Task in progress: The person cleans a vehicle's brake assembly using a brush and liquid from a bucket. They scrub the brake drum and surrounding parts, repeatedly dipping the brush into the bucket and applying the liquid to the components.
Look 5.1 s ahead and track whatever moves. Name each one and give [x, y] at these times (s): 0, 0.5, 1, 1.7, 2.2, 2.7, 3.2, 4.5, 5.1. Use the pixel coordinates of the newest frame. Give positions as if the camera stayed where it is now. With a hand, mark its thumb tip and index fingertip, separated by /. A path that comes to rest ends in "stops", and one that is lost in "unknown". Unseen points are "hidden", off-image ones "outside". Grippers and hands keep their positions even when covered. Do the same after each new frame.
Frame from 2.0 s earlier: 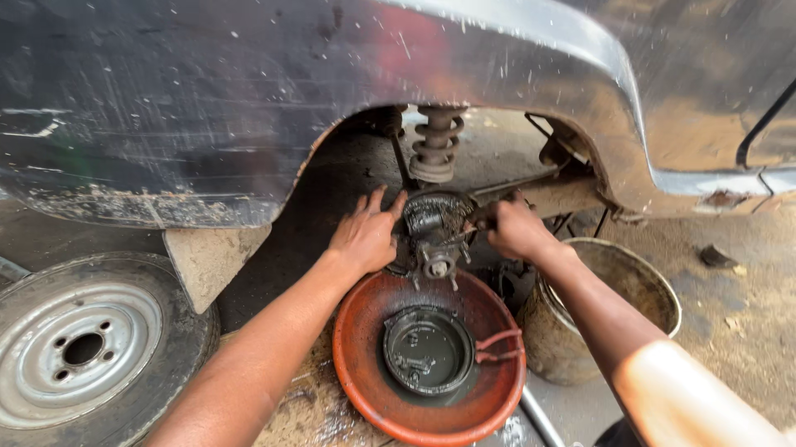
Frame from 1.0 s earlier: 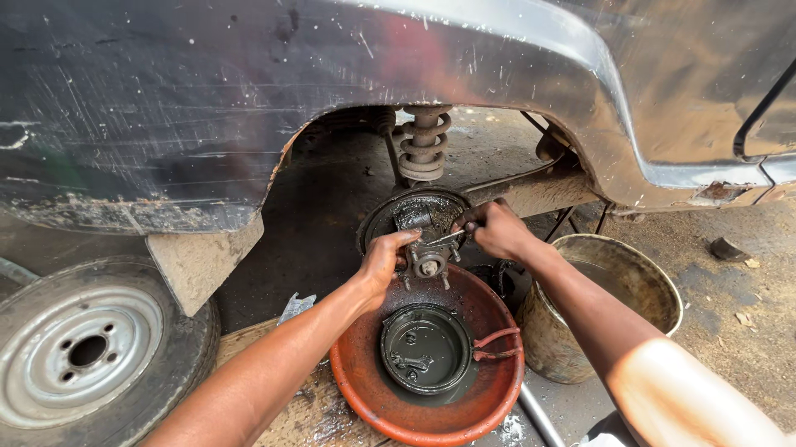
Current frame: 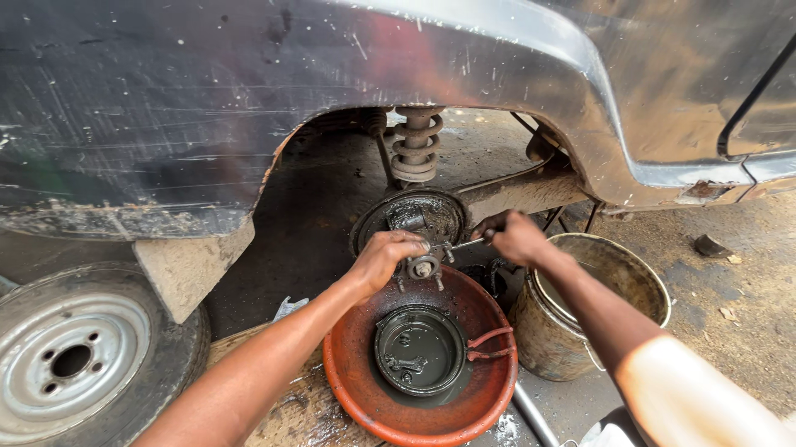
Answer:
green-handled screwdriver: [478, 241] [474, 254] [467, 251] [481, 229] [494, 210] [501, 188] [499, 172] hidden hidden
left hand: [420, 244]/[425, 242] [433, 218]/[430, 230] [419, 224]/[422, 237] [405, 230]/[398, 238] [406, 240]/[394, 244] [391, 244]/[389, 223] [381, 236]/[390, 228] [352, 289]/[374, 227] [340, 303]/[341, 293]
right hand: [490, 231]/[479, 236] [483, 249]/[473, 254] [461, 254]/[488, 248] [463, 234]/[470, 223] [457, 214]/[467, 205] [462, 197]/[465, 191] [467, 200]/[476, 199] [426, 228]/[420, 214] [386, 291]/[391, 280]

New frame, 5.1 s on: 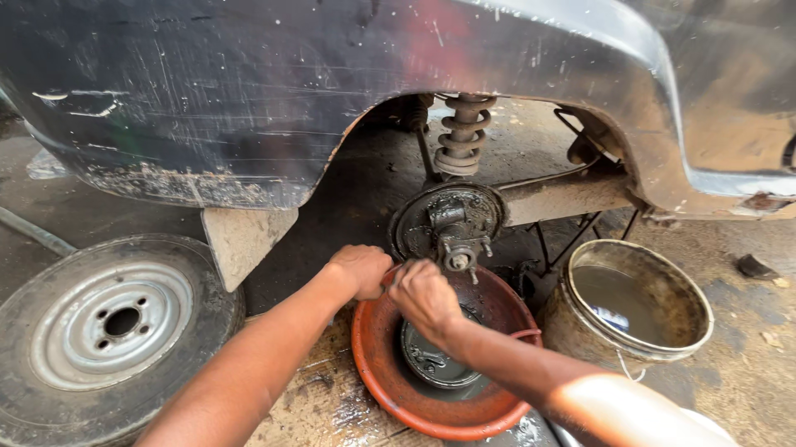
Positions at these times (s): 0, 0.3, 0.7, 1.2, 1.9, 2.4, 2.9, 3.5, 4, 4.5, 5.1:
green-handled screwdriver: hidden hidden [413, 269] [460, 313] [472, 310] [480, 309] [504, 303] [453, 364] stops
blue plastic bottle: [608, 318] [608, 318] [608, 318] [608, 318] [608, 318] [608, 318] [608, 318] [608, 318] [605, 293] [568, 241] [522, 214]
left hand: [373, 289]/[374, 280] [363, 287]/[364, 276] [350, 287]/[350, 282] [359, 304]/[361, 295] [413, 335]/[416, 326] [448, 330]/[447, 313] [408, 315]/[409, 316] [403, 292]/[404, 288] [417, 275]/[412, 260] [454, 219]/[483, 203] [412, 231]/[454, 208]
right hand: [420, 281]/[425, 271] [421, 284]/[420, 267] [429, 280]/[418, 253] [471, 321]/[459, 305] [480, 352]/[486, 346] [481, 316]/[480, 311] [510, 304]/[516, 293] [590, 295]/[602, 300] [585, 296]/[603, 302] [536, 220]/[565, 232] [495, 218]/[524, 203]

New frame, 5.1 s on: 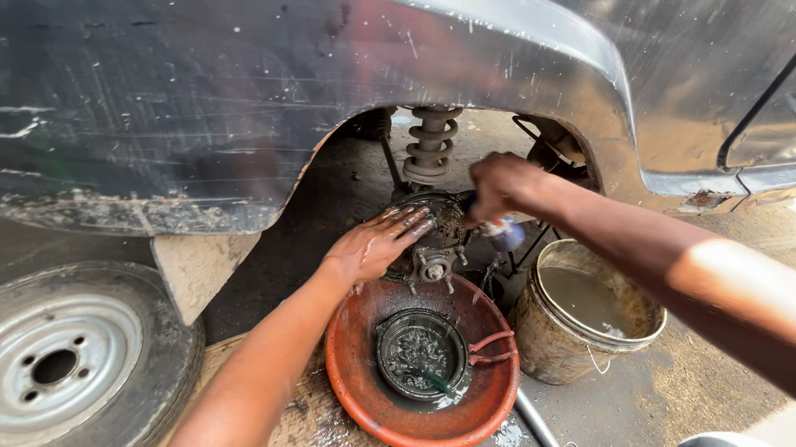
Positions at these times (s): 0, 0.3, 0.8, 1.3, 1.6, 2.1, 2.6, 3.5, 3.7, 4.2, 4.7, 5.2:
blue plastic bottle: [500, 230] [529, 236] [523, 223] [522, 233] [534, 243] [549, 255] [581, 293] stops
left hand: [387, 245]/[428, 220] [420, 235]/[454, 217] [417, 238]/[438, 213] [448, 255]/[456, 219] [451, 271]/[449, 220] [397, 282]/[405, 237] [381, 354]/[387, 345] [364, 445]/[367, 439] outside [350, 332]/[350, 322] [366, 335]/[364, 327] [372, 342]/[374, 332]
right hand: [470, 230]/[497, 213] [488, 244]/[501, 223] [485, 229]/[499, 201] [487, 242]/[495, 220] [457, 223]/[453, 185] [545, 270]/[555, 237] [477, 330]/[476, 324] [467, 357]/[456, 350] [438, 348]/[434, 339] [375, 350]/[387, 329] [377, 337]/[379, 322] [435, 366]/[433, 361]

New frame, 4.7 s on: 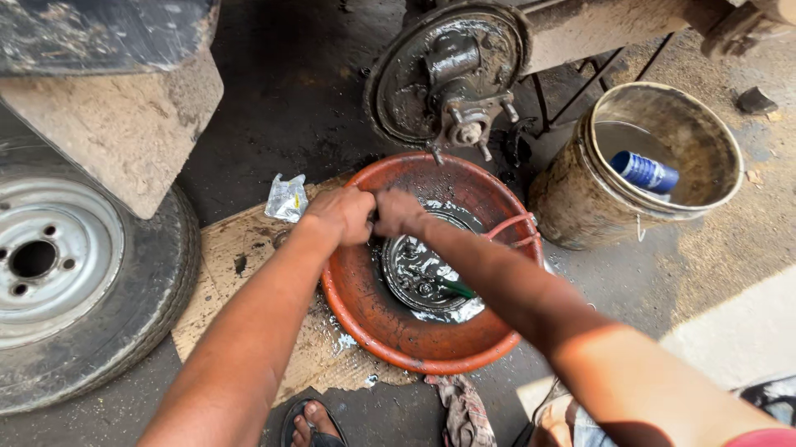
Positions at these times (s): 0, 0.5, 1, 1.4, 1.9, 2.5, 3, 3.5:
small dark scrubbing brush: hidden [432, 247] [440, 255] [502, 172] [476, 47] [486, 53] [492, 61] [477, 56]
left hand: [360, 227]/[358, 217] [369, 236]/[370, 224] [362, 225]/[363, 215] [378, 125]/[367, 115] [440, 78]/[440, 9] [439, 80]/[450, 26] [434, 83]/[438, 46] [423, 74]/[435, 45]
right hand: [374, 226]/[376, 208] [440, 254]/[438, 248] [445, 259]/[446, 253] [521, 187]/[524, 170] [507, 71]/[467, 41] [509, 88]/[487, 29] [502, 94]/[492, 47] [498, 83]/[483, 52]

